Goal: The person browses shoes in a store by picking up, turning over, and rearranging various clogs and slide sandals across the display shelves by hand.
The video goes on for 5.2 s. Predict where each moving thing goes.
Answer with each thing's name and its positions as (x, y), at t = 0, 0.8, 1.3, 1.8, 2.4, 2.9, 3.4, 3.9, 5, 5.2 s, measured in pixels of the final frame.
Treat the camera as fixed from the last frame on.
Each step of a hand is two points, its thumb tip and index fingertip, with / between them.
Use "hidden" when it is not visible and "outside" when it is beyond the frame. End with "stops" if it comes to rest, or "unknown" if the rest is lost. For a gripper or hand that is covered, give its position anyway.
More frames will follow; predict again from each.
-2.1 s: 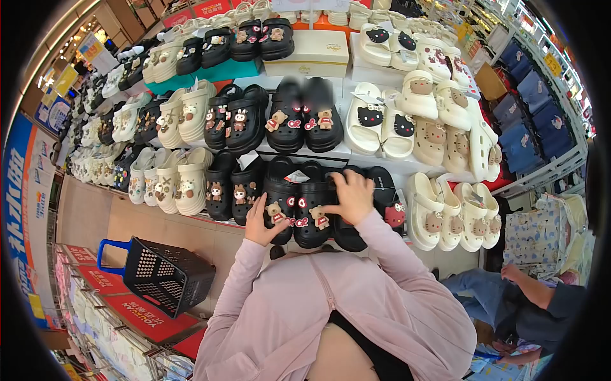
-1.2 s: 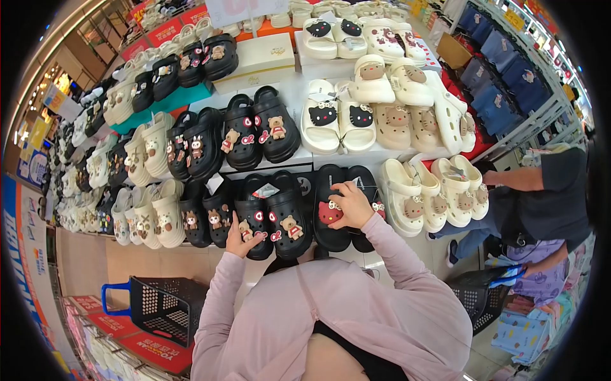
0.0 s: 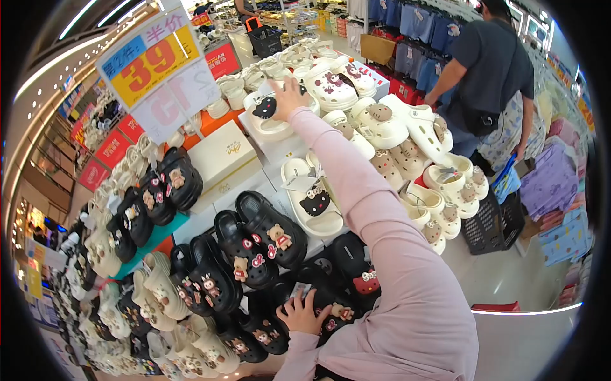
pair of black slides with red Hello Kitty faces: (357, 267) (357, 267) (374, 267) (374, 262) stops
left hand: (330, 307)/(313, 292) (328, 307)/(308, 292) (327, 309)/(311, 292) (376, 305)/(371, 277) (379, 290)/(370, 265) (380, 290)/(366, 264) (380, 289)/(368, 264) (379, 291)/(365, 266) (378, 287)/(368, 267) (364, 296)/(355, 290)
right hand: (276, 118)/(272, 81) (392, 212)/(375, 174) (391, 289)/(376, 254) (403, 271)/(387, 254) (441, 216)/(429, 200) (428, 223)/(424, 214) (426, 220)/(422, 214) (423, 218)/(420, 211) (428, 219)/(422, 210) (408, 224)/(400, 215)

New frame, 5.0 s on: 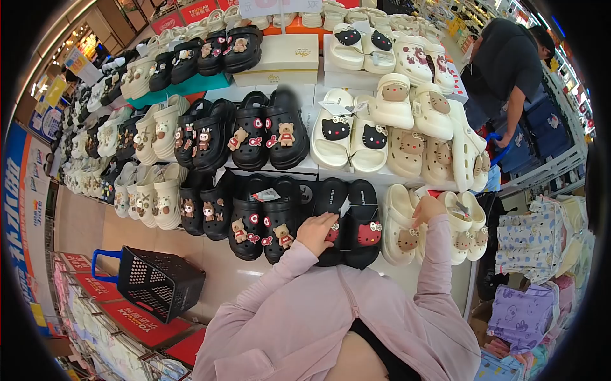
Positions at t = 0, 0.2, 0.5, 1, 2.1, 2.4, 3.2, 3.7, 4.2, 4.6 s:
pair of white clogs with pink cartoon charms: (425, 63) (425, 63) (425, 63) (425, 63) (425, 63) (425, 63) (420, 64) (420, 23) (321, 116) (327, 70)
left hand: (331, 242)/(336, 216) (313, 235)/(310, 222) (255, 221)/(238, 203) (256, 228)/(235, 211) (346, 246)/(354, 209) (345, 243)/(357, 209) (344, 244)/(355, 209) (344, 243)/(353, 209) (270, 184)/(268, 174) (275, 205)/(263, 180)
right hand: (415, 227)/(417, 216) (396, 209)/(395, 196) (304, 154)/(298, 136) (256, 128)/(252, 103) (400, 151)/(404, 128) (440, 92)/(447, 77) (415, 59)/(419, 43) (435, 67)/(442, 48) (360, 175)/(361, 166) (348, 81)/(356, 57)

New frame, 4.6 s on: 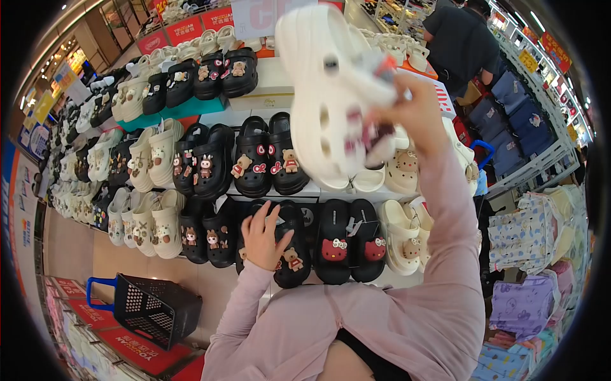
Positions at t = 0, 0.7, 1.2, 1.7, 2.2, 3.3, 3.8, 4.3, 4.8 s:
pair of white clogs with pink cartoon charms: (339, 100) (288, 72) (287, 74) (293, 72) stops
pair of cream clogs with brown Hello Kitty faces: (409, 126) (409, 126) (409, 126) (409, 126) (409, 126) (403, 128) (446, 146) (447, 88) (414, 96)
left hand: (288, 231)/(277, 208) (290, 232)/(283, 213) (289, 233)/(283, 215) (289, 234)/(284, 216) (335, 168)/(345, 137) (374, 174)/(367, 138) (366, 171)/(364, 139) (370, 174)/(366, 141) (372, 173)/(366, 141)
right hand: (365, 114)/(371, 90) (275, 63)/(288, 46) (269, 54)/(281, 34) (383, 147)/(389, 123) (375, 166)/(370, 149) (394, 107)/(398, 106) (445, 133)/(447, 122) (441, 76)/(443, 65) (408, 61)/(413, 68)

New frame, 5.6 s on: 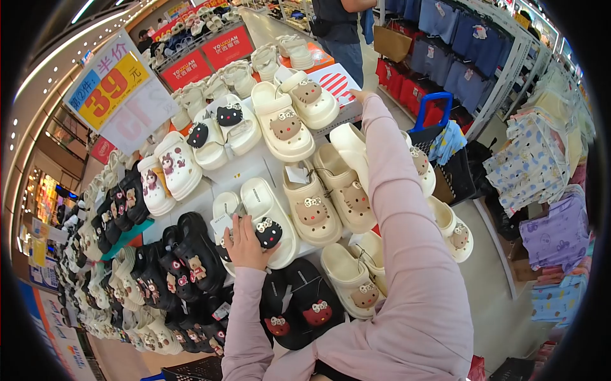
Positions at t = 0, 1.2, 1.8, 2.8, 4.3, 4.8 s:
pair of cream clogs with brown Hello Kitty faces: (296, 112) (289, 95) stops
pair of cream clogs with brown Hello Kitty faces: (382, 160) (382, 160) (382, 160) (382, 160) (398, 177) (390, 165)
left hand: (276, 245)/(249, 218) (276, 244)/(247, 217) (275, 244)/(246, 217) (275, 243)/(248, 217) (387, 310)/(375, 301) (395, 298)/(380, 302)
right hand: (347, 91)/(358, 97) (272, 84)/(267, 76) (297, 89)/(296, 71) (292, 166)/(289, 137) (409, 176)/(408, 139) (388, 165)/(392, 154)

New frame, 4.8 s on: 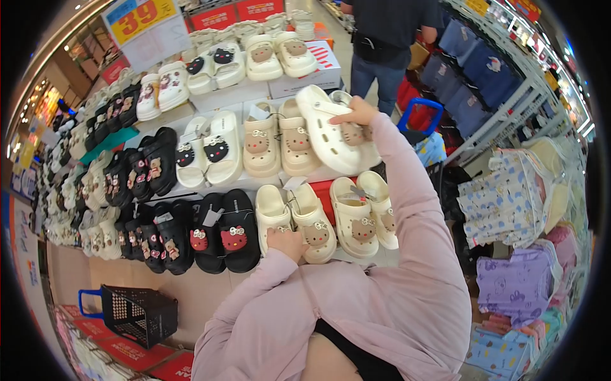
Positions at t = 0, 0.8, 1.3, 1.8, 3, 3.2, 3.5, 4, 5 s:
left hand: (307, 248)/(292, 246) (308, 245)/(299, 238) (299, 245)/(288, 236) (110, 188)/(99, 201) (127, 162)/(113, 166) (128, 162)/(115, 138) (128, 170)/(126, 142) (183, 173)/(181, 139) (294, 159)/(298, 120)
right hand: (334, 123)/(344, 119) (331, 135)/(341, 116) (334, 128)/(342, 109) (329, 135)/(345, 120) (324, 136)/(342, 120) stops

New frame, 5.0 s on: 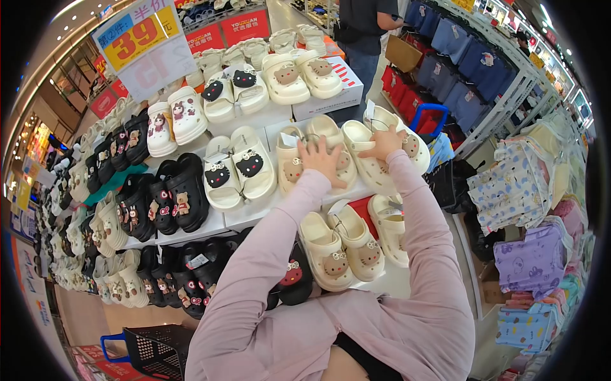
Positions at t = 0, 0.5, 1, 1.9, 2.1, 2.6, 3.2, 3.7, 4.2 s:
pair of black slides with red Hello Kitty faces: (286, 274) (286, 274) (286, 274) (286, 274) (286, 274) (286, 274) (276, 261) (273, 265) (271, 265)
left hand: (342, 185)/(340, 145) (320, 181)/(329, 139) (322, 182)/(330, 138) (322, 179)/(326, 136) (319, 182)/(311, 143) (253, 266)/(232, 242) (276, 283)/(258, 267) (202, 303)/(182, 312) (201, 303)/(178, 308)
right hand: (362, 159)/(373, 142) (365, 152)/(374, 141) (390, 142)/(397, 127) (388, 134)/(392, 123) (390, 133)/(396, 119) (409, 173)/(411, 165) (285, 288)/(268, 272) (283, 292)/(281, 260) (259, 296)/(258, 269)

